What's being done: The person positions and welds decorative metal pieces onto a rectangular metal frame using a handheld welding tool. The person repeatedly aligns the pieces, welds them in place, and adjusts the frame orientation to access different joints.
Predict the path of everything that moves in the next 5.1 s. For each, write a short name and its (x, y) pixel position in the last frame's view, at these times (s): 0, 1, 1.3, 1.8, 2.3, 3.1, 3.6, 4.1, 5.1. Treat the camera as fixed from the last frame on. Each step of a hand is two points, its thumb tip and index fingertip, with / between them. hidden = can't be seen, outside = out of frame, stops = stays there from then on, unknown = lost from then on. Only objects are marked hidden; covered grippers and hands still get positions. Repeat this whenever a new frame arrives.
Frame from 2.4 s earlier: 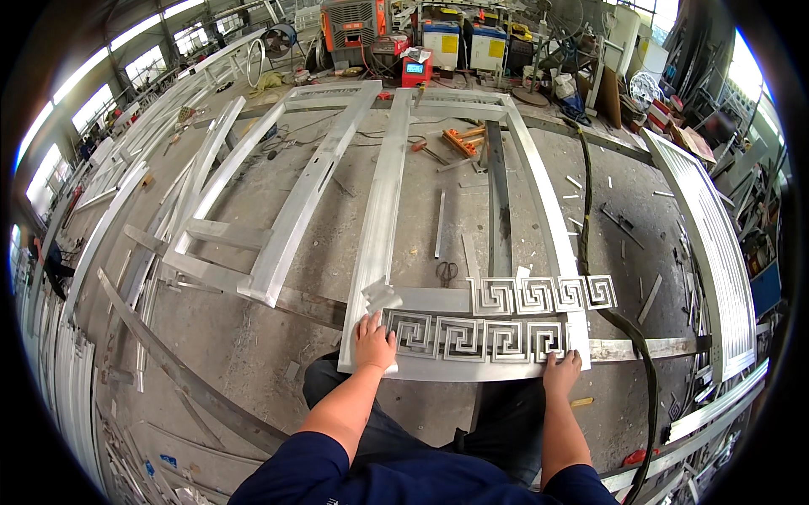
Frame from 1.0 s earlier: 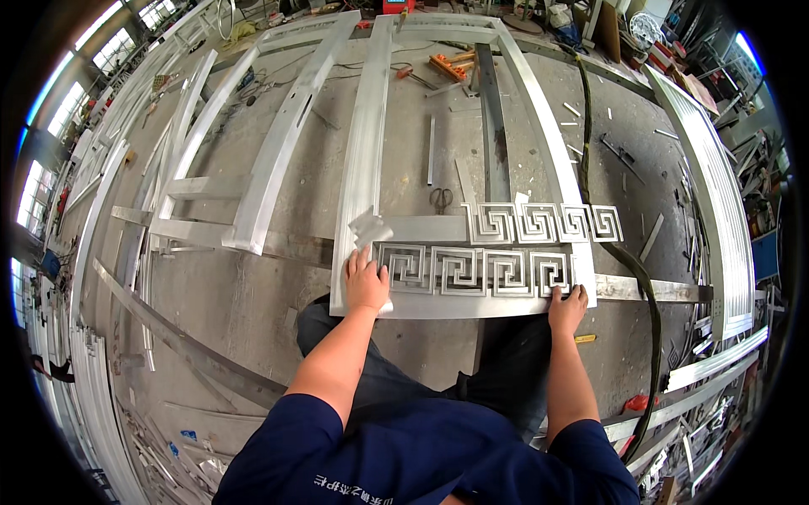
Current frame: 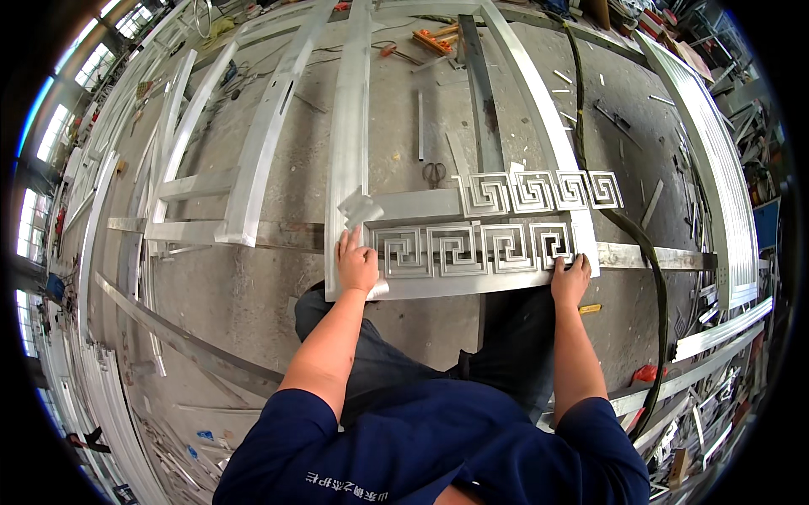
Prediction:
left hand: (370, 249)/(370, 258) (377, 251)/(370, 254) (379, 253)/(371, 254) (378, 253)/(371, 255) (378, 252)/(370, 253) (374, 243)/(365, 242) (374, 246)/(364, 245) stops
right hand: (562, 258)/(582, 254) (560, 260)/(581, 256) (560, 261)/(581, 256) (560, 260)/(581, 255) (561, 260)/(582, 255) (558, 244)/(578, 241) (556, 247)/(565, 245) (536, 245)/(552, 236) (534, 242)/(555, 227)

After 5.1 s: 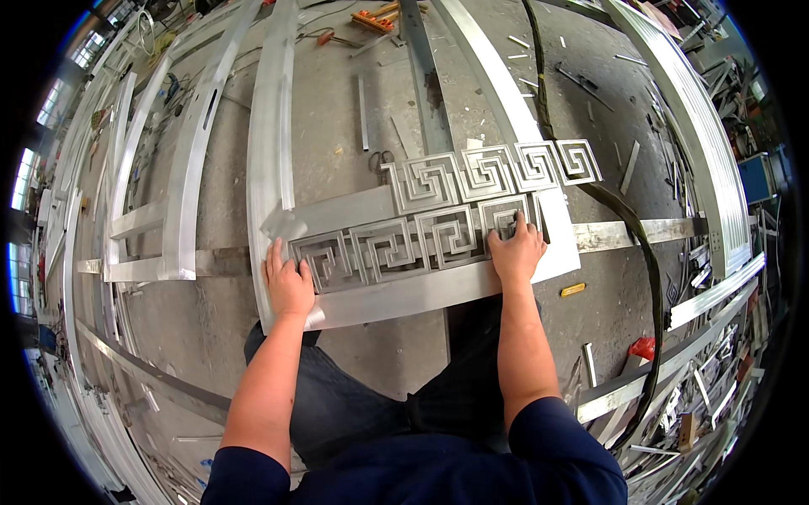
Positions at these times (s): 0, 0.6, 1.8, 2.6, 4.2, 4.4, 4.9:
left hand: (302, 263)/(294, 265) (308, 264)/(296, 244) (317, 265)/(302, 255) (335, 263)/(327, 262) (335, 253)/(327, 249) stops
right hand: (497, 234)/(521, 213) (500, 232)/(523, 212) (486, 236)/(509, 222) (513, 227)/(527, 223) (511, 218)/(513, 212) stops

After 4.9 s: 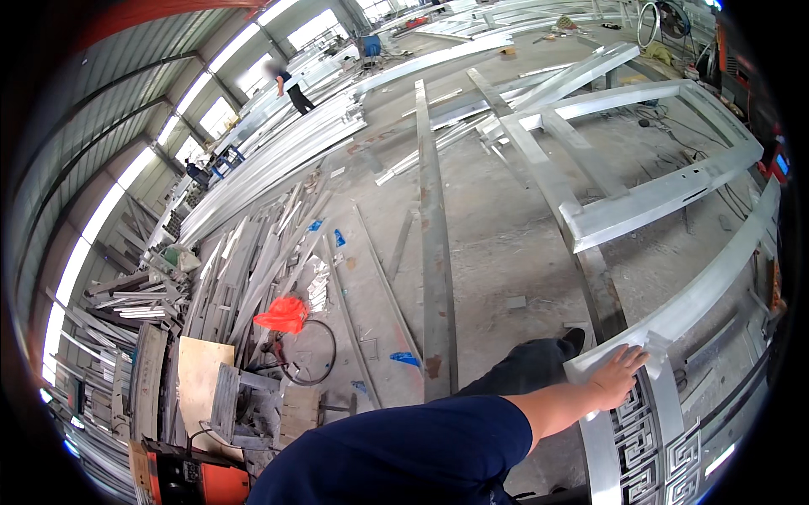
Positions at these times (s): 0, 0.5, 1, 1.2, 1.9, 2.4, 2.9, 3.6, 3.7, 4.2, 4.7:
Greek-key patterned metal panel: (638, 444) (639, 445) (637, 445) (637, 443) (639, 452) (635, 460) (618, 465) (615, 468) (616, 467) (620, 466) (624, 464)
left hand: (628, 397)/(625, 389) (629, 396)/(625, 389) (629, 396)/(624, 390) (628, 396)/(624, 390) (630, 388)/(638, 369) (625, 360)/(630, 336) (629, 351)/(626, 315) stops

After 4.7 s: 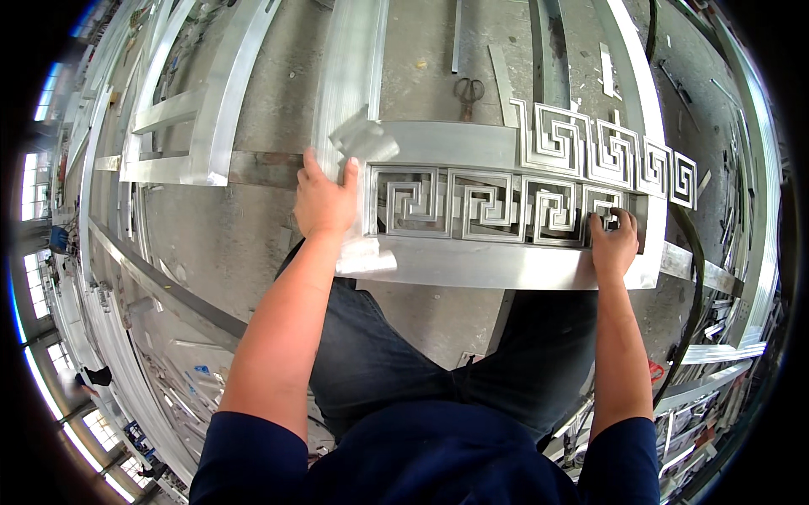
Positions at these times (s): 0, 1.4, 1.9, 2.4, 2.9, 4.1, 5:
Greek-key patterned metal panel: (518, 207) (512, 207) (526, 209) (522, 208) (515, 208) (515, 198) (499, 200)
handheld welding gun: hidden hidden (570, 405) (571, 401) (659, 406) (442, 257) (430, 238)
left hand: (354, 163)/(309, 152) (502, 248)/(476, 194) (499, 245)/(477, 199) (476, 247)/(445, 205) (486, 248)/(456, 197) (446, 213)/(446, 195) (448, 241)/(457, 205)
right hand: (598, 216)/(613, 212) (614, 216)/(613, 224) (593, 403)/(598, 404) (563, 420)/(576, 408) (623, 429)/(635, 401) (479, 300)/(489, 267) (464, 274)/(467, 234)

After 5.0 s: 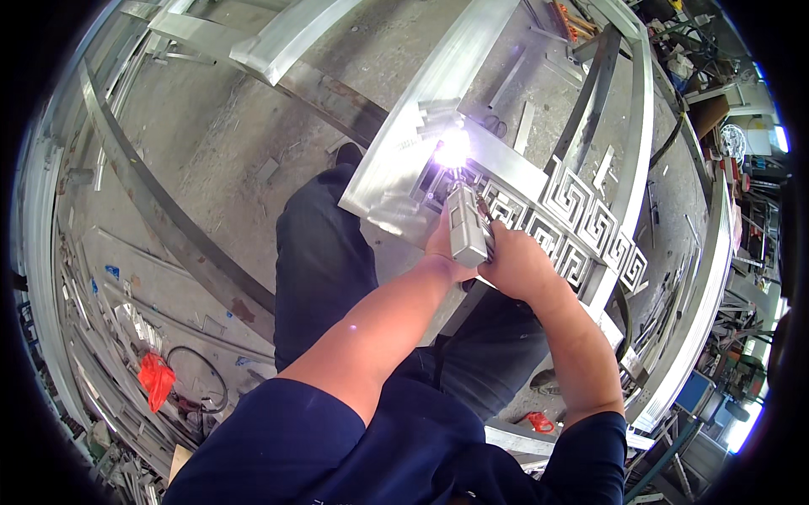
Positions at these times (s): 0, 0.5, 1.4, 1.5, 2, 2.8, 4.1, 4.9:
Greek-key patterned metal panel: (521, 223) (518, 224) (525, 233) (525, 233) (525, 235) (529, 238) (528, 222) (528, 222)
handheld welding gun: (466, 225) (488, 237) (519, 353) (506, 359) (495, 355) (525, 356) (482, 231) (487, 236)
left hand: (466, 236)/(483, 212) (476, 256)/(476, 216) (477, 219)/(470, 187) (435, 173)/(425, 137) (419, 156)/(397, 99) (424, 161)/(402, 106) (433, 155)/(410, 115) (430, 160)/(408, 114)
right hand: (485, 263)/(495, 235) (502, 282)/(513, 259) (496, 376)/(517, 365) (488, 382)/(511, 365) (483, 382)/(508, 362) (503, 388)/(530, 362) (500, 266)/(511, 245) (504, 270)/(516, 250)

